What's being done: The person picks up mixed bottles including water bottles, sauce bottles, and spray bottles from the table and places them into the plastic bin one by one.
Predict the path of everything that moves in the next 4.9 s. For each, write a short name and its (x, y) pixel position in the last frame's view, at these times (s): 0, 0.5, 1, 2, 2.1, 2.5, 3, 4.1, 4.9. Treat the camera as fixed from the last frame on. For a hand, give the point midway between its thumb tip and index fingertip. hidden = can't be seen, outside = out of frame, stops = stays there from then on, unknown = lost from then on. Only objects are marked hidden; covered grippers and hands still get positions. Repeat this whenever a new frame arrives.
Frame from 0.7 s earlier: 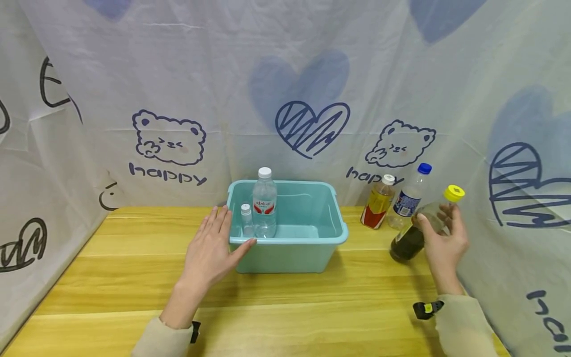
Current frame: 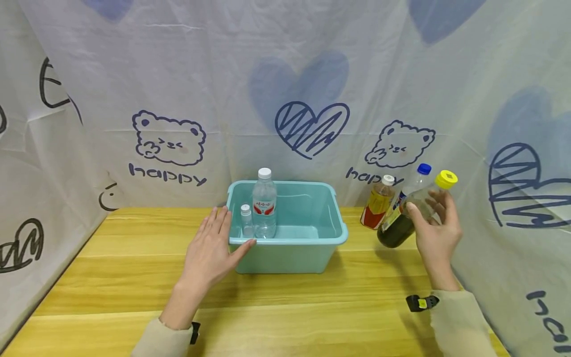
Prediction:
dark sauce bottle with yellow cap: (414, 212) (408, 196) (397, 182) (345, 171) (341, 171) (321, 177) (303, 190) (296, 208) (295, 207)
right hand: (414, 195) (408, 180) (397, 168) (345, 155) (340, 156) (321, 161) (301, 174) (294, 188) (300, 182)

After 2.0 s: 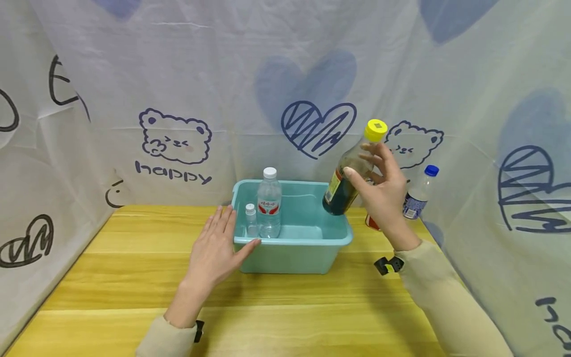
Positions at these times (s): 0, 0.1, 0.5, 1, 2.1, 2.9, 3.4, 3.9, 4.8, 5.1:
dark sauce bottle with yellow cap: (352, 172) (348, 172) (327, 177) (309, 190) (301, 208) stops
right hand: (352, 156) (347, 156) (327, 161) (306, 174) (299, 188) (305, 182) (324, 181) (354, 185) (394, 193) (391, 194)

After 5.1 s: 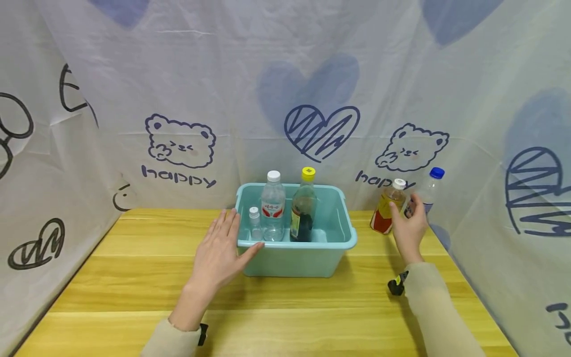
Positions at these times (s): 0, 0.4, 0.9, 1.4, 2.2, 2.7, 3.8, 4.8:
red and yellow labeled bottle with white cap: (387, 207) (387, 207) (387, 207) (389, 209) (394, 208) (396, 205) (396, 195) (364, 196)
right hand: (395, 196) (390, 196) (389, 197) (392, 198) (400, 200) (404, 198) (409, 190) (378, 191)

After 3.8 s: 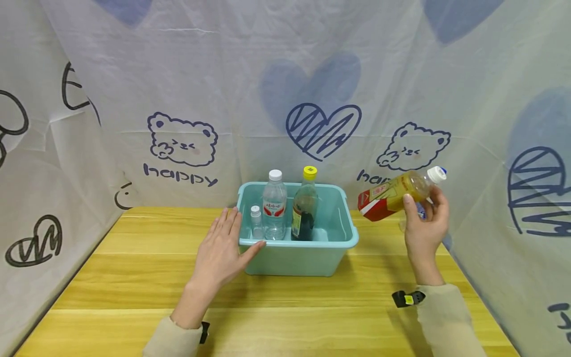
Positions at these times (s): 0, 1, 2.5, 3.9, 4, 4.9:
red and yellow labeled bottle with white cap: (398, 194) (366, 195) (303, 212) (262, 222) (261, 224) (255, 229)
right hand: (411, 189) (380, 190) (310, 201) (263, 213) (262, 213) (262, 220)

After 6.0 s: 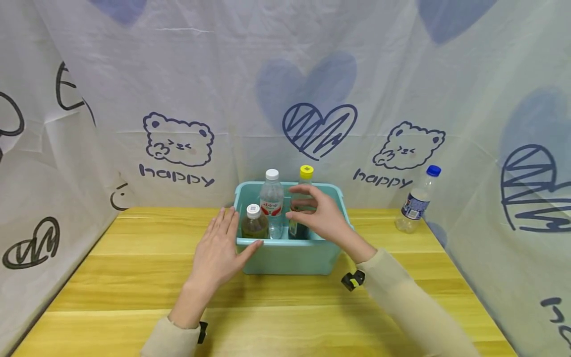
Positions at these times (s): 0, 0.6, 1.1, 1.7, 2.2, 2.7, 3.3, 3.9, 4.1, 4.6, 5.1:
right hand: (287, 200) (329, 193) (374, 189) (419, 182) (426, 182) (419, 182) (419, 183) (425, 188) (426, 190) (427, 191) (431, 188)

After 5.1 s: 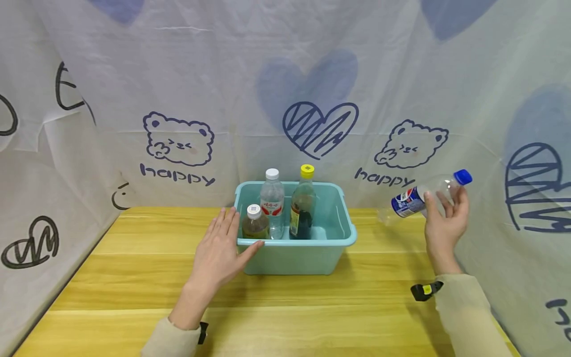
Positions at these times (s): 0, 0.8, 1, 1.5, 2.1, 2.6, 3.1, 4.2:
Pepsi bottle with blue cap: (421, 196) (417, 181) (413, 180) (396, 176) (370, 184) (344, 195) (321, 204) (298, 215)
right hand: (433, 187) (431, 174) (428, 171) (411, 168) (385, 174) (359, 181) (332, 192) (298, 204)

